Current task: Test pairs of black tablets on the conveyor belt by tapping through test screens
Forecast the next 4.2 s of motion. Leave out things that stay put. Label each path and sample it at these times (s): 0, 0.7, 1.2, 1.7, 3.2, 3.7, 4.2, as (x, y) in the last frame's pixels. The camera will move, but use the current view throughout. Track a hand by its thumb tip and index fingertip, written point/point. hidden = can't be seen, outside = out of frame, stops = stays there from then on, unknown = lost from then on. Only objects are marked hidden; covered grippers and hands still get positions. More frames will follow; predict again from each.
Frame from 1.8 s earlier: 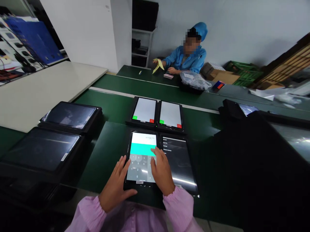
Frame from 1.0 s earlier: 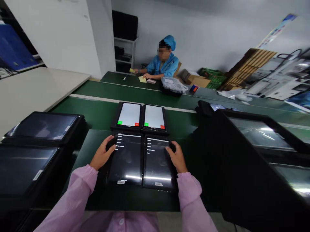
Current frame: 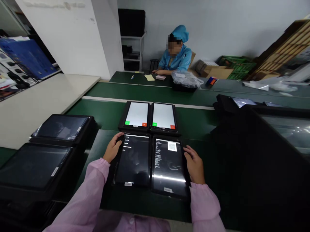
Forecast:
black tray with two tablets: (151, 163) (151, 163) (151, 163) (151, 163) (148, 162) (150, 160) (145, 138)
right hand: (185, 152)/(182, 149) (181, 152)/(183, 148) (183, 152)/(185, 147) (177, 147)/(183, 143) (182, 146)/(185, 142) (194, 171)/(188, 164) (195, 153)/(191, 144)

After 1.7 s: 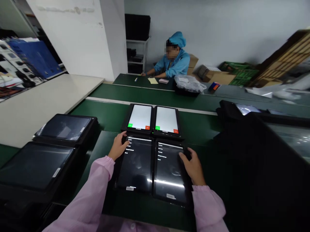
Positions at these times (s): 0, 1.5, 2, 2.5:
black tray with two tablets: (154, 168) (152, 165) (154, 164) (151, 142)
right hand: (180, 152)/(187, 147) (186, 150)/(188, 147) (198, 177)/(191, 169) (200, 158)/(196, 149)

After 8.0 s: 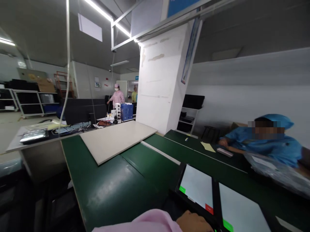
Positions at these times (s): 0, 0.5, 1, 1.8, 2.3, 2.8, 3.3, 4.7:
black tray with two tablets: (186, 222) (178, 219) outside outside outside outside stops
left hand: outside outside/(183, 220) outside (164, 218)/(159, 193) outside/(154, 210) outside/(159, 206) outside/(159, 207) outside

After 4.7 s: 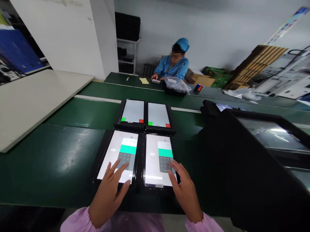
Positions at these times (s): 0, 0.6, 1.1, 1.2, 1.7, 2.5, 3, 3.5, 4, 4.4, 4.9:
left hand: (127, 180)/(128, 164) (123, 184)/(123, 171) (121, 170)/(124, 159) (130, 164)/(134, 155) (158, 155)/(165, 148) (161, 157)/(171, 151) (142, 161)/(152, 153) (135, 162)/(143, 153) (122, 154)/(120, 139) (117, 153)/(113, 138) (99, 156)/(98, 147)

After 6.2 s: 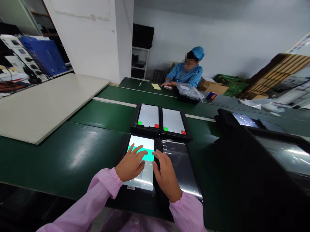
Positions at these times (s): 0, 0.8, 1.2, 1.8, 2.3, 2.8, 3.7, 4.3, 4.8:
left hand: (142, 161)/(150, 155) (124, 169)/(131, 160) (121, 172)/(122, 159) (118, 170)/(117, 160) (123, 155)/(122, 146) (131, 146)/(133, 139) (125, 147)/(126, 141) (131, 143)/(128, 136) (132, 132)/(134, 128)
right hand: (155, 162)/(151, 154) (145, 168)/(141, 159) (151, 163)/(148, 155) (174, 157)/(173, 148) (195, 161)/(194, 155) (198, 166)/(197, 160) (194, 167)/(195, 164) (193, 165)/(194, 161) (185, 143)/(184, 138)

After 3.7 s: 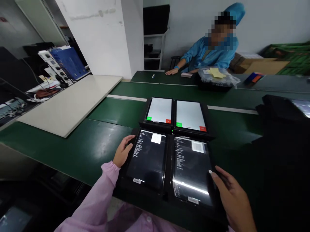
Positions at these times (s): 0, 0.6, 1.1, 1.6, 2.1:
left hand: (132, 143)/(133, 136) (138, 139)/(136, 131) (139, 127)/(142, 123) (139, 130)/(140, 125) (140, 130)/(141, 124)
right hand: (213, 171)/(215, 166) (212, 169)/(214, 163) (203, 140)/(203, 134) (202, 143)/(203, 137) (202, 143)/(203, 135)

